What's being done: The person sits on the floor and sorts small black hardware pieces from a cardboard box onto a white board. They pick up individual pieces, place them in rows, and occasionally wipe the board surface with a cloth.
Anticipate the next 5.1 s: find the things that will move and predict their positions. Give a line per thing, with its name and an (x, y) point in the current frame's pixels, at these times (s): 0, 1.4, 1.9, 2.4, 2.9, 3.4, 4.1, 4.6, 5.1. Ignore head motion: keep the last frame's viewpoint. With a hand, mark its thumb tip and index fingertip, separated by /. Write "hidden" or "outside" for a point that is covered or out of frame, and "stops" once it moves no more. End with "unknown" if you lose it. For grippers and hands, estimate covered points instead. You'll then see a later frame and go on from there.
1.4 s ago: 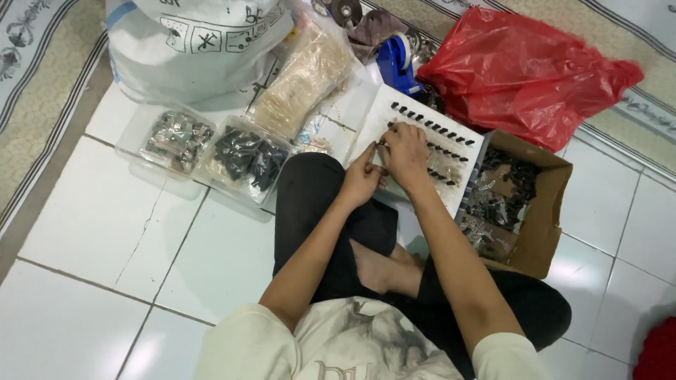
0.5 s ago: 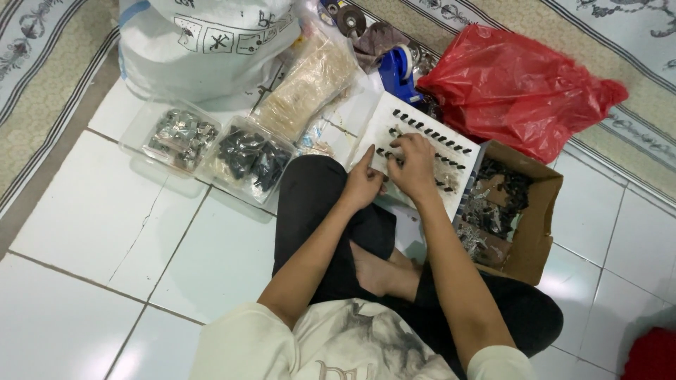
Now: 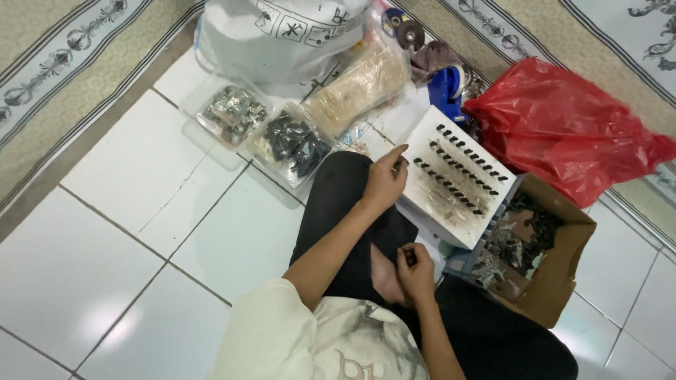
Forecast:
small clear plastic bag: hidden (389, 193) (429, 264) (439, 292) (440, 287) (437, 276) (434, 266) (439, 260) (459, 245)
left hand: (404, 164)/(408, 144) (425, 204)/(415, 207) (429, 281)/(436, 258) (432, 279)/(438, 279) (419, 274)/(426, 269) (427, 290)/(435, 278) (427, 268)/(428, 269) (434, 273)/(432, 265) (446, 254)/(448, 247)
right hand: (400, 250)/(402, 249) (411, 247)/(419, 239) (463, 281)/(466, 275) (451, 298)/(458, 292) (434, 288)/(432, 285) (429, 299)/(448, 268) (445, 279)/(450, 272) (450, 267)/(446, 258) (473, 257)/(485, 241)

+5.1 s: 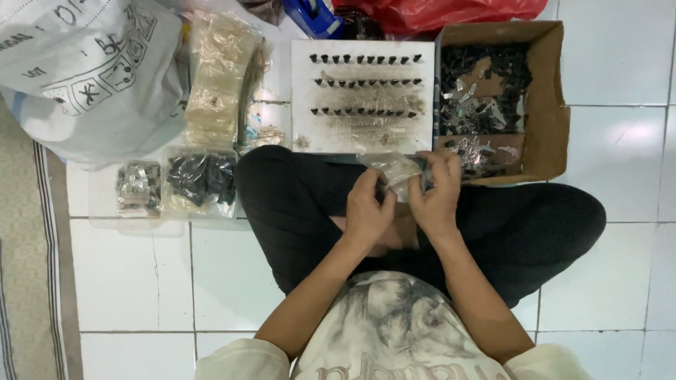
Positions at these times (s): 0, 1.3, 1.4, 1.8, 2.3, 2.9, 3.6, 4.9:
small clear plastic bag: (395, 172) (378, 148) (378, 146) (381, 143) (371, 145) (371, 141) (361, 144) (363, 139)
small black hardware piece: (416, 58) (416, 58) (416, 58) (416, 58) (416, 62) (396, 83) hidden hidden
left hand: (388, 190)/(385, 183) (356, 145)/(357, 143) (357, 141)/(358, 140) (365, 136)/(365, 134) (349, 144)/(350, 141) (350, 136)/(350, 132) (338, 141)/(340, 137) (339, 137)/(341, 133)
right hand: (418, 173)/(418, 151) (417, 88)/(414, 77) (416, 87)/(414, 81) (392, 136)/(385, 129) (416, 74)/(419, 55) (391, 92)/(394, 82) (400, 128)/(404, 106) (405, 97)/(405, 78)

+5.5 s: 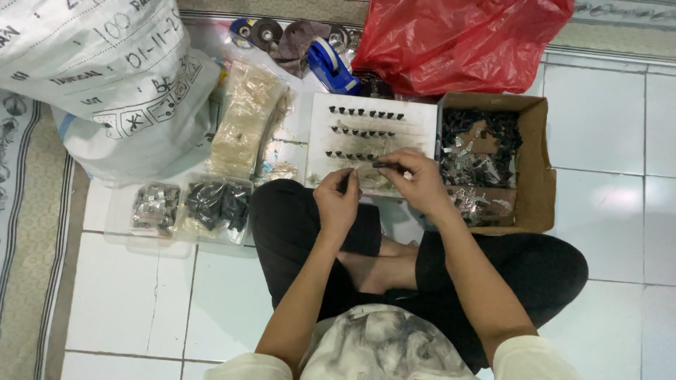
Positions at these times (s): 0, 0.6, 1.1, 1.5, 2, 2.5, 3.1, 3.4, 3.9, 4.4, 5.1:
small clear plastic bag: (371, 180) (361, 181) (363, 178) (353, 185) (351, 181) (341, 183) (341, 179) (324, 180) (320, 178) (349, 172) (350, 172)
left hand: (353, 173)/(353, 172) (341, 179)/(343, 176) (345, 174)/(346, 171) (343, 173)/(345, 170) (340, 190)/(336, 172) (324, 177)/(323, 170) (327, 170)/(325, 165) (303, 174)/(302, 169) (302, 171)/(301, 167) (341, 157)/(341, 152) (329, 164)/(328, 160)
right hand: (381, 170)/(378, 158) (391, 169)/(386, 151) (378, 167)/(378, 158) (355, 182)/(348, 171) (360, 168)/(358, 161) (359, 163)/(357, 148) (341, 169)/(335, 161) (355, 165)/(361, 144) (331, 155)/(332, 149) (352, 165)/(344, 152) (387, 148)/(387, 127)

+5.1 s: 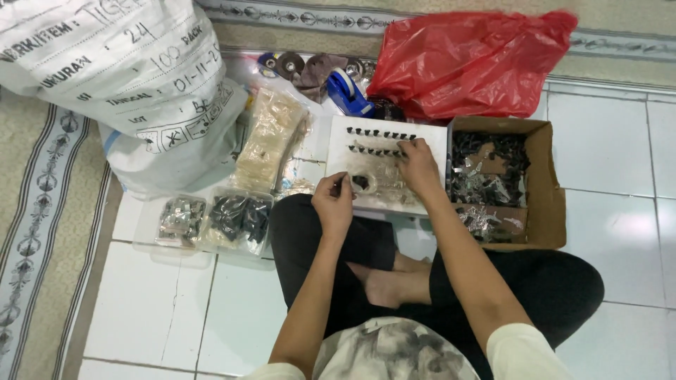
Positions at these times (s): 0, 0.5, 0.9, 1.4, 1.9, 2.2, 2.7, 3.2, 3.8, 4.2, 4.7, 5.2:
left hand: (346, 178)/(345, 174) (352, 172)/(352, 169) (348, 171)/(348, 168) (346, 175)/(342, 170) (359, 176)/(353, 162) (353, 181)/(350, 168) (350, 185)/(345, 173) (352, 183)/(347, 170) (350, 178)/(347, 166) (346, 180)/(343, 170) (347, 170)/(348, 167) (332, 178)/(334, 175)
right hand: (399, 165)/(399, 146) (375, 170)/(373, 160) (383, 168)/(381, 159) (404, 143)/(403, 129) (379, 165)/(380, 152) (374, 167)/(367, 163) (387, 162)/(387, 144) (374, 169)/(373, 157) (398, 160)/(400, 152) (388, 137)/(385, 129) (366, 175)/(357, 167) (376, 169)/(387, 147)

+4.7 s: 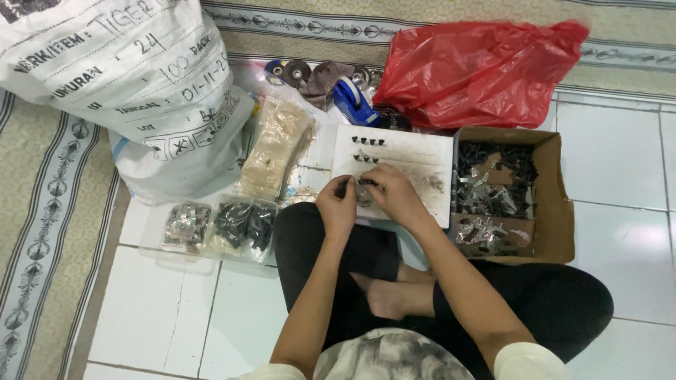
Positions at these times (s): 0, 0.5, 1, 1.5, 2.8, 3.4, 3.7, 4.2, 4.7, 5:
small clear plastic bag: (364, 193) (356, 193) (352, 191) (357, 189) (352, 186) (360, 191) (373, 196) (395, 208) (412, 192) (407, 148)
bunch of small black hardware pieces: (368, 140) (368, 140) (368, 140) (368, 140) (348, 178) hidden hidden hidden hidden hidden
left hand: (351, 180)/(352, 177) (336, 188)/(338, 185) (334, 185)/(335, 182) (343, 178)/(346, 174) (336, 177)/(339, 173) (350, 181)/(352, 178) (357, 186)/(360, 183) (388, 212)/(390, 209) (400, 188)/(402, 176) (395, 163)/(395, 151)
right hand: (369, 185)/(360, 177) (380, 179)/(391, 157) (352, 158)/(354, 153) (359, 180)/(355, 172) (349, 172)/(349, 166) (367, 174)/(360, 164) (387, 174)/(388, 163) (396, 198)/(396, 192) (420, 187)/(415, 170) (416, 156)/(414, 145)

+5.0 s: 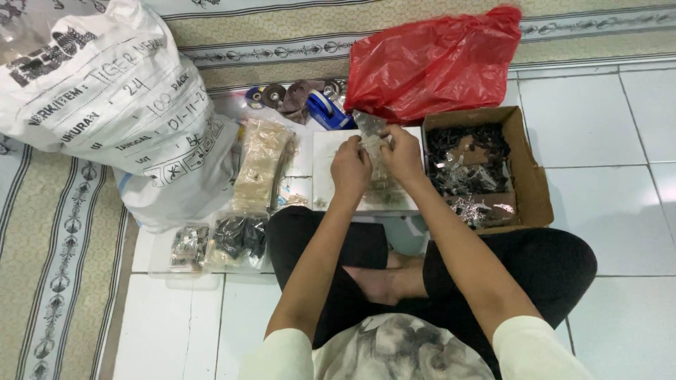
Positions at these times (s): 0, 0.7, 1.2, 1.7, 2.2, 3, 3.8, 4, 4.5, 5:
small clear plastic bag: (372, 137) (367, 163) (370, 166) (366, 165) (366, 165) (373, 173) (374, 169) (373, 168) (371, 169) (368, 161)
left hand: (361, 151)/(360, 141) (376, 199)/(375, 168) (374, 195)/(377, 188) (364, 196)/(366, 189) (365, 204)/(366, 196) (367, 162)/(355, 152) (378, 158)/(359, 143) (366, 163)/(352, 137) (374, 173)/(362, 145) (383, 170)/(362, 144)
right hand: (383, 145)/(379, 134) (387, 190)/(379, 181) (390, 198)/(391, 194) (381, 195)/(366, 182) (379, 199)/(362, 182) (383, 209)/(380, 196) (395, 199)/(381, 185) (394, 200)/(382, 185) (391, 200)/(381, 184) (387, 198)/(381, 183)

